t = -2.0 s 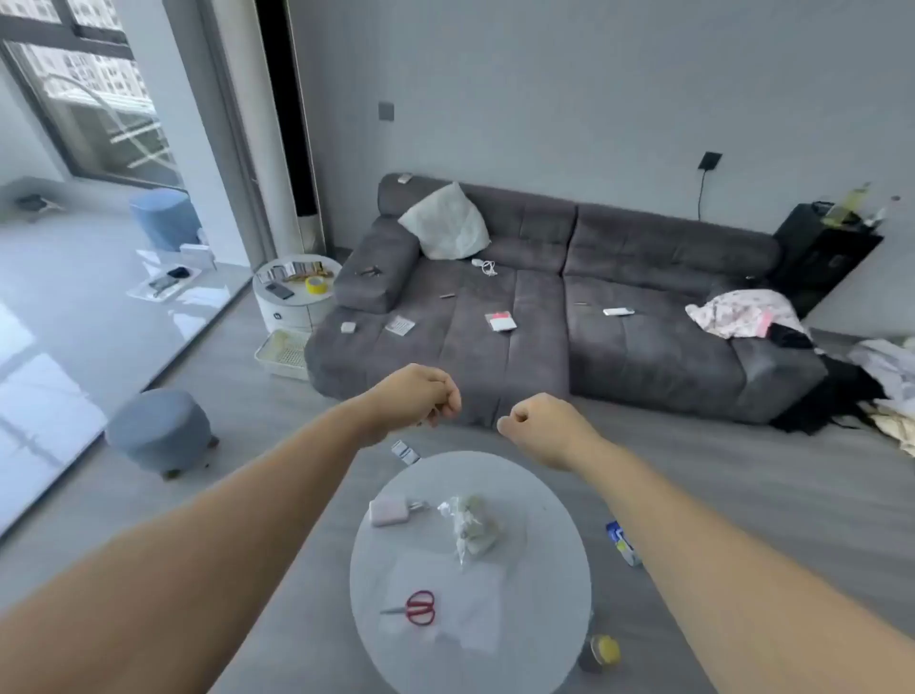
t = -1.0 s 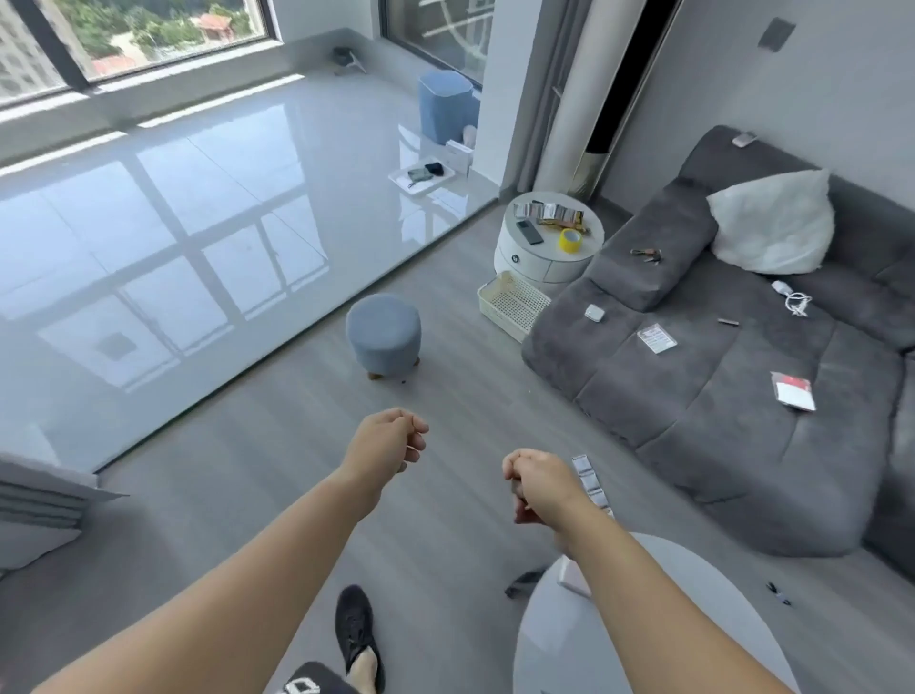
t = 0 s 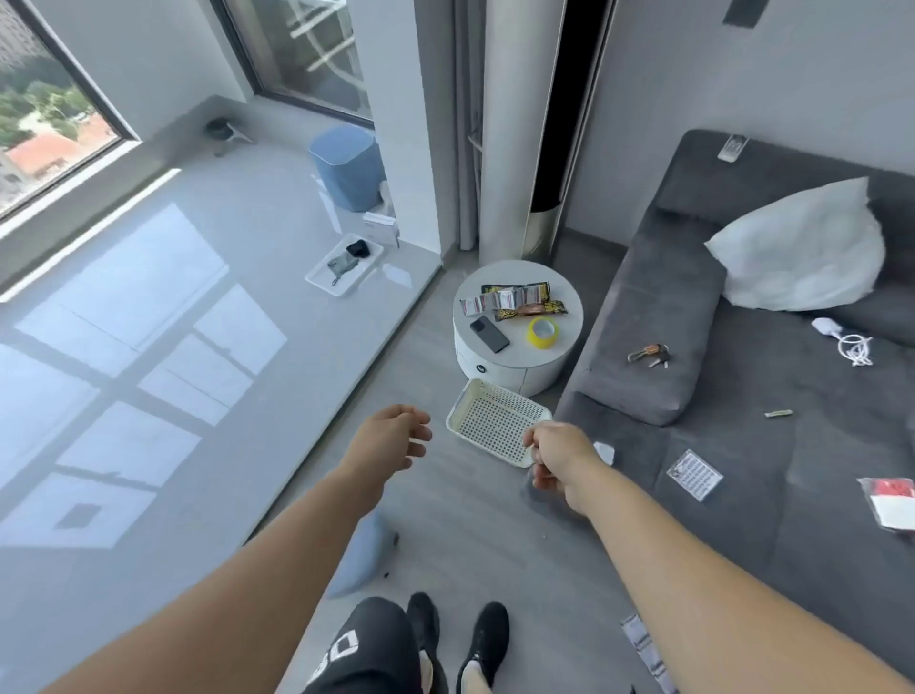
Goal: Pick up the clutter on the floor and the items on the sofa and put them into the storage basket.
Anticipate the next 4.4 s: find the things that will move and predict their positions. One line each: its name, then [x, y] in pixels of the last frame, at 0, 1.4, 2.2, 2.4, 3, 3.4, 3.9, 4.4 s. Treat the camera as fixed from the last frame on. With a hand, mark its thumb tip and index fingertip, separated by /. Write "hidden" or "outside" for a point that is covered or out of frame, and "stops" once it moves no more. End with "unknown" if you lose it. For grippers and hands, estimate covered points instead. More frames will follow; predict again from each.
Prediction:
cream perforated storage basket: [497, 422] [498, 412] [500, 368] [536, 363] [611, 576] outside outside [599, 675]
left hand: [411, 426]/[428, 426] [471, 399]/[464, 403] [469, 326]/[470, 320] [521, 305]/[522, 306] [660, 484]/[661, 496] [698, 646]/[706, 662] [679, 649]/[667, 620] [613, 621]/[607, 602]
right hand: [549, 451]/[524, 444] [525, 427]/[544, 434] [552, 407]/[540, 413] [585, 424]/[570, 431] outside outside outside outside

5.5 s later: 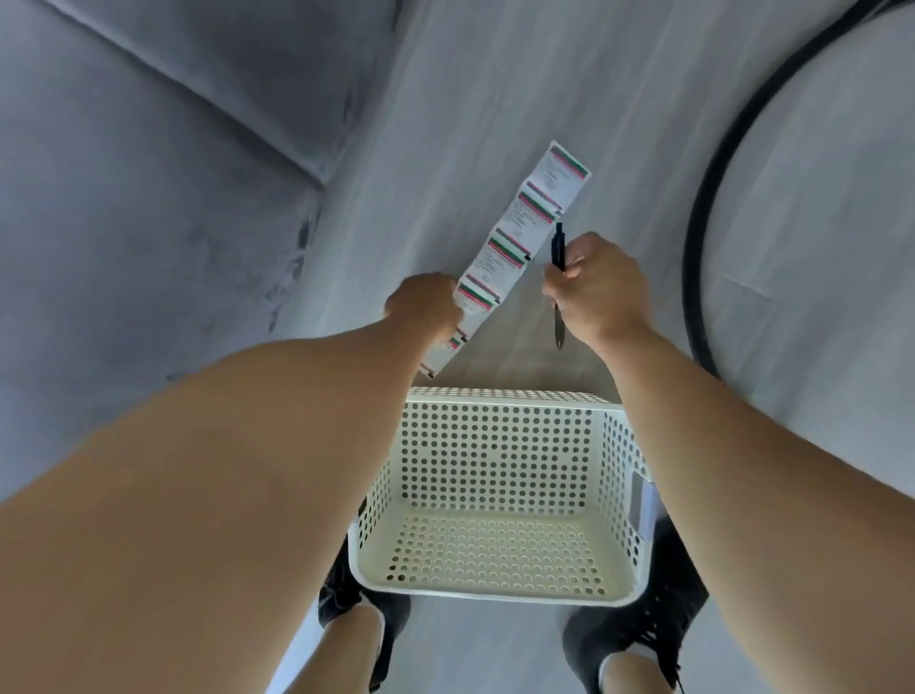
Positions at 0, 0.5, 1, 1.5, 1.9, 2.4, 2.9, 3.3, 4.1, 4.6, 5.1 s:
cream perforated storage basket: [500, 494] [500, 494] [500, 494] [483, 510] hidden hidden hidden hidden hidden hidden hidden
strip of striped sachets: [505, 255] [388, 442] hidden hidden hidden hidden hidden hidden hidden hidden hidden
left hand: [455, 312]/[453, 297] [396, 437]/[400, 392] [397, 528]/[390, 483] [270, 500]/[286, 490] unknown
right hand: [551, 271]/[556, 277] [569, 456]/[552, 444] [617, 497]/[591, 442] [649, 520]/[676, 501] unknown

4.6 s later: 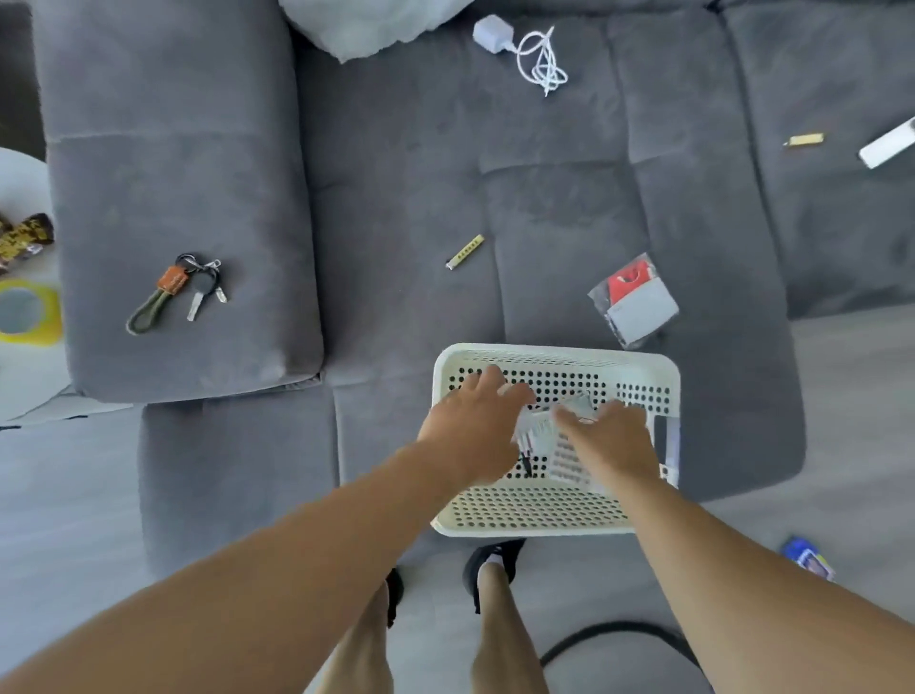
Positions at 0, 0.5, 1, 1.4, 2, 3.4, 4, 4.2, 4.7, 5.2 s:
cream perforated storage basket: [558, 439] [558, 439] [558, 439] [558, 439] [558, 439] [574, 403] [610, 199] [597, 207] stops
small white square case: [416, 354] [569, 278] [698, 215] stops
clear flat pack with printed card: [575, 448] [613, 284] stops
keys with orange and green strap: [180, 286] [180, 286] [246, 275] [544, 420] [692, 363] [692, 363] hidden hidden hidden hidden
yellow stick with black print: [465, 252] [465, 252] [465, 252] [465, 252] [466, 246] [546, 239] stops
white charger with cable: [522, 50] [522, 50] [522, 50] [522, 50] [522, 50] [522, 50] [522, 50] [522, 50] [520, 17] [634, 70]
left hand: [510, 435]/[528, 391] [317, 320]/[328, 309] [254, 312]/[251, 307] [501, 412]/[509, 418] [471, 265]/[473, 264] [465, 377]/[474, 388] [491, 124]/[495, 186] [471, 180]/[416, 160] [445, 209]/[417, 169] [460, 201]/[423, 165]
right hand: [551, 402]/[583, 437] [494, 384]/[494, 363] [474, 315]/[466, 326] [544, 319]/[537, 322] [605, 343]/[584, 341] [615, 361]/[601, 329] [619, 162]/[605, 164] [613, 73]/[596, 80] [549, 16]/[536, 28] outside

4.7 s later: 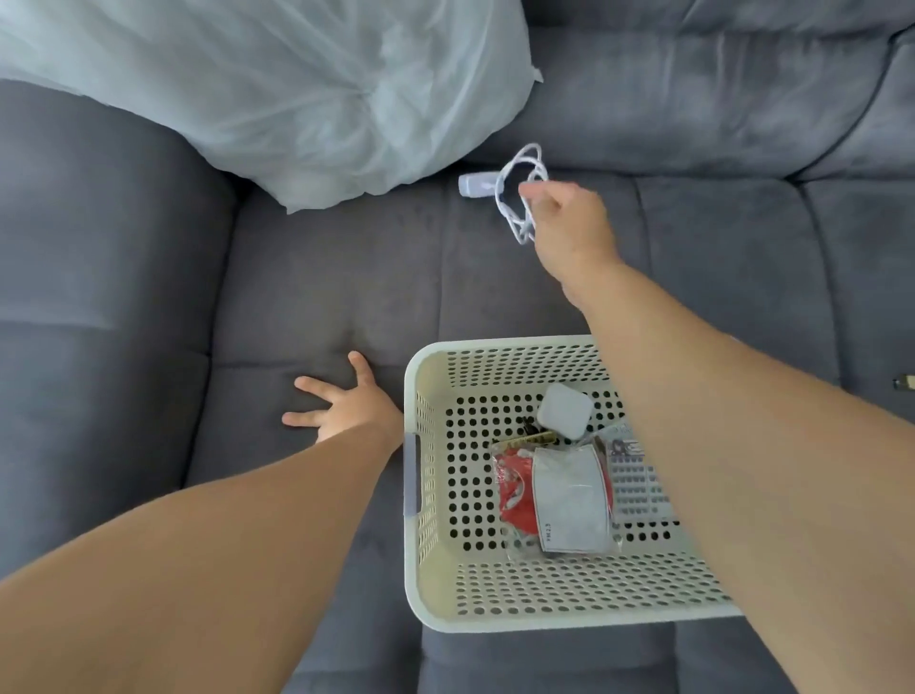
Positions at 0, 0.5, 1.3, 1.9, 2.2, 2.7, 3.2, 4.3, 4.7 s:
cream perforated storage basket: [572, 482] [572, 482] [780, 585] [759, 553] [817, 546] stops
white charger with cable: [509, 190] [628, 366] [696, 607] stops
left hand: [382, 410]/[356, 350] [399, 408]/[359, 352] outside/[658, 649] outside/[712, 693] outside outside outside outside outside
right hand: [538, 204]/[522, 212] [808, 302]/[806, 365] [890, 685]/[829, 670] outside outside outside outside outside outside

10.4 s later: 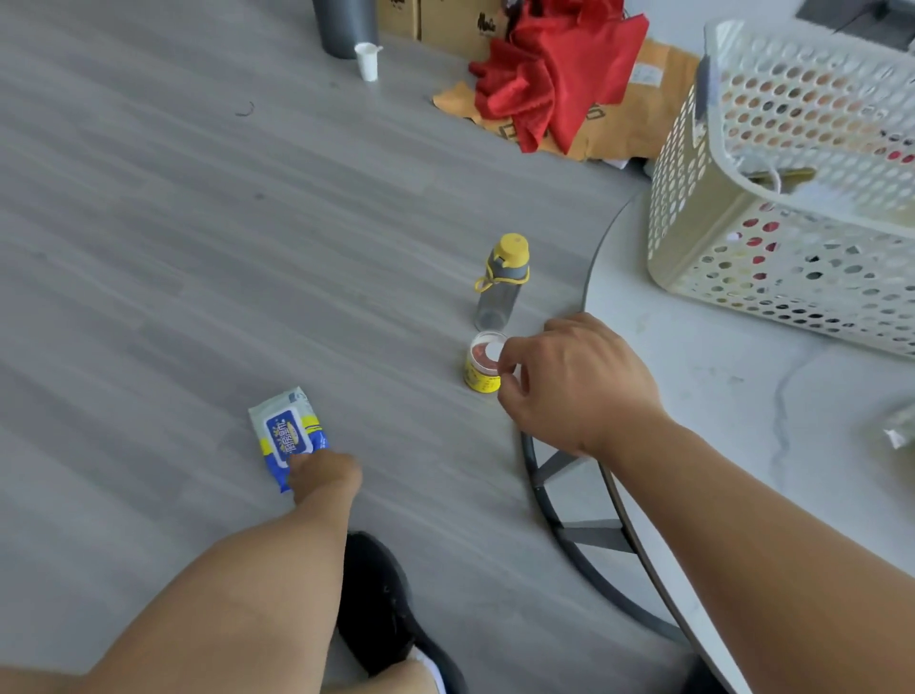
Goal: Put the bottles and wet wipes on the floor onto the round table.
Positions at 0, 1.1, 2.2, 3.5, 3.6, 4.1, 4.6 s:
blue wet wipes pack: [289, 435] [398, 388] [695, 385] [775, 402] stops
clear jar with yellow label: [485, 363] [485, 363] hidden [519, 326] [524, 333] [504, 345] [523, 305]
gray bottle with yellow cap: [502, 282] [502, 282] [502, 282] hidden hidden [520, 264] [439, 212]
left hand: [335, 464]/[317, 466] [383, 392]/[408, 373] [558, 357]/[557, 348] [555, 303]/[571, 253] [571, 302]/[580, 262] [529, 277]/[535, 241] [482, 155]/[411, 89]
right hand: [506, 369]/[511, 379] [515, 369]/[521, 389] [727, 383]/[703, 320] [502, 350]/[583, 229] [510, 341]/[587, 228] [515, 341]/[566, 242] [522, 325]/[599, 222]

